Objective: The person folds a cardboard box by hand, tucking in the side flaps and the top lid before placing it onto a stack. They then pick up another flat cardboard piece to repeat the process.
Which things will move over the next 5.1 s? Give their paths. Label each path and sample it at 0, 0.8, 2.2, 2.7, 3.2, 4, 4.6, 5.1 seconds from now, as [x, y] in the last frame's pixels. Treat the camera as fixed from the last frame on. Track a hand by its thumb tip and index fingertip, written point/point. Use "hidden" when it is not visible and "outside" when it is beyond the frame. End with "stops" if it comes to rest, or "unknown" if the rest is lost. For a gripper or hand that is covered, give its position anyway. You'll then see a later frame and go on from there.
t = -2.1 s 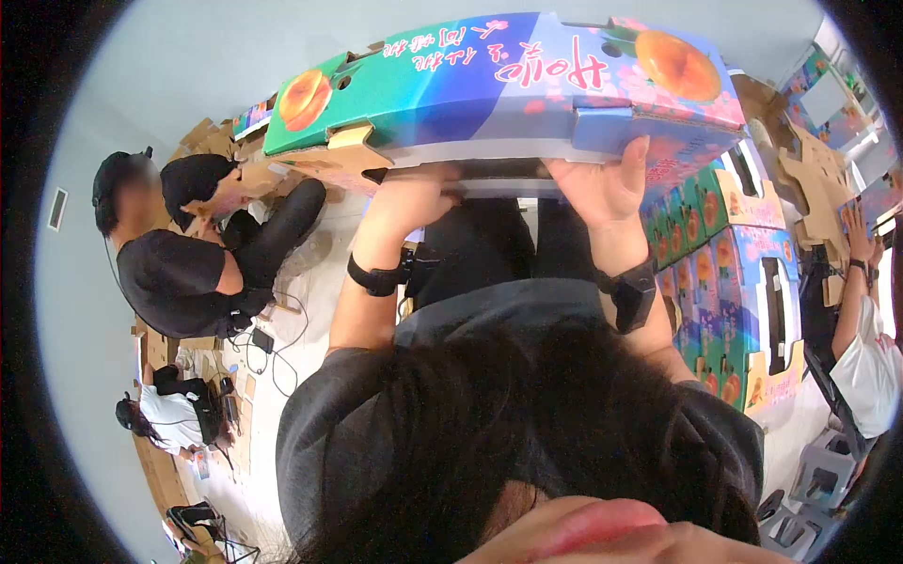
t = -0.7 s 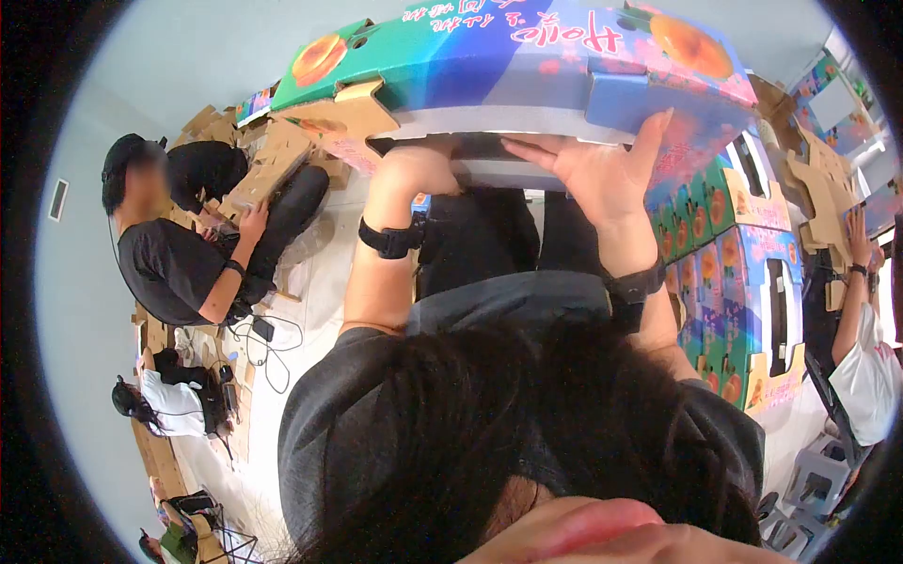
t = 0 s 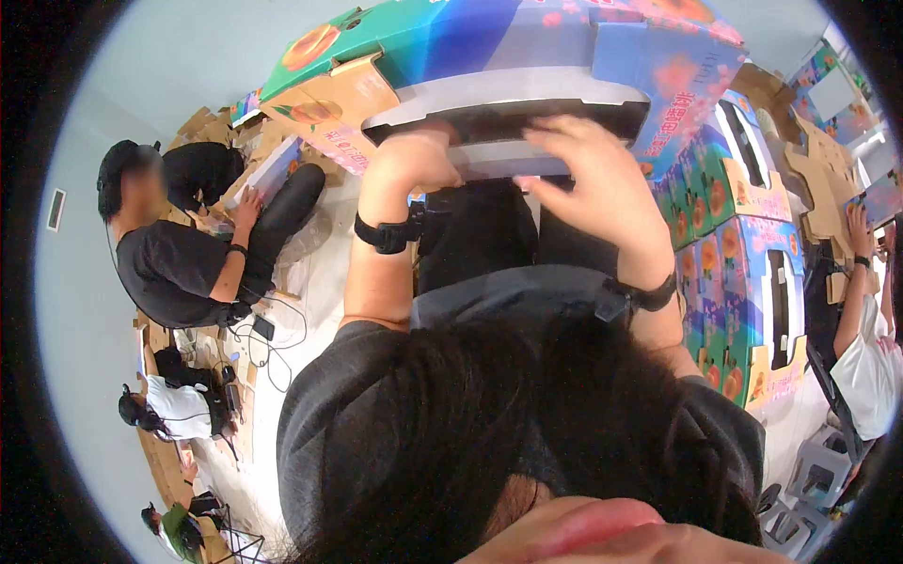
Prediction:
colorful peach-print cardboard box: [501, 78] [494, 91] [503, 90] [504, 94] [497, 118] [483, 126] stops
left hand: [459, 186]/[448, 150] [463, 197]/[461, 167] [465, 206]/[462, 167] [497, 205]/[494, 139] [316, 408]/[311, 402] [404, 215]/[356, 118] [404, 206]/[347, 108] [402, 212]/[344, 115]
right hand: [531, 175]/[533, 134] [597, 169]/[587, 152] [556, 165]/[556, 144] [545, 135]/[543, 119] [540, 161]/[554, 156] [523, 205]/[526, 170] [530, 197]/[536, 185] [534, 186]/[543, 176]

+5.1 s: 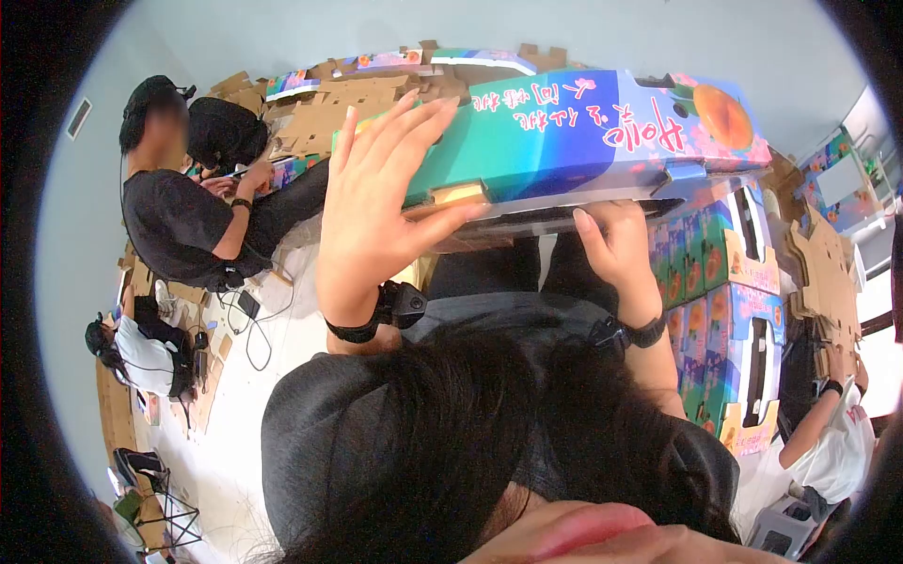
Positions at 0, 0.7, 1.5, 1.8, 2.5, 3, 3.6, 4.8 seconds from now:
colorful peach-print cardboard box: [547, 152] [596, 155] [712, 111] [633, 141] [602, 163] [594, 170] [574, 191] [575, 199]
left hand: [469, 205]/[450, 108] [505, 215]/[449, 166] [543, 243]/[501, 214] [594, 257]/[611, 246] [595, 190]/[587, 178] [590, 200]/[578, 198] [576, 257]/[569, 251] [518, 196]/[545, 153]
right hand: [574, 213]/[579, 209] [614, 236]/[609, 176] [669, 161]/[720, 116] [603, 241]/[613, 151] [600, 210]/[614, 185] [595, 222]/[612, 195] [714, 182]/[728, 161] [730, 236]/[739, 211]

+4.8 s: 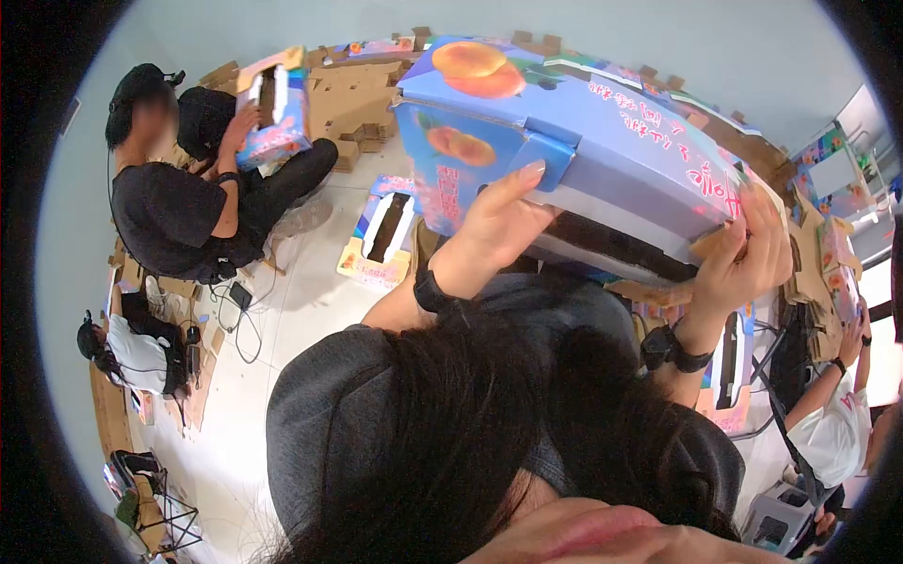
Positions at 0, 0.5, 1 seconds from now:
left hand: [531, 167]/[554, 129] [538, 174]/[563, 137] [530, 91]/[559, 87]
right hand: [735, 211]/[742, 188] [745, 222]/[749, 192] [579, 257]/[601, 209]

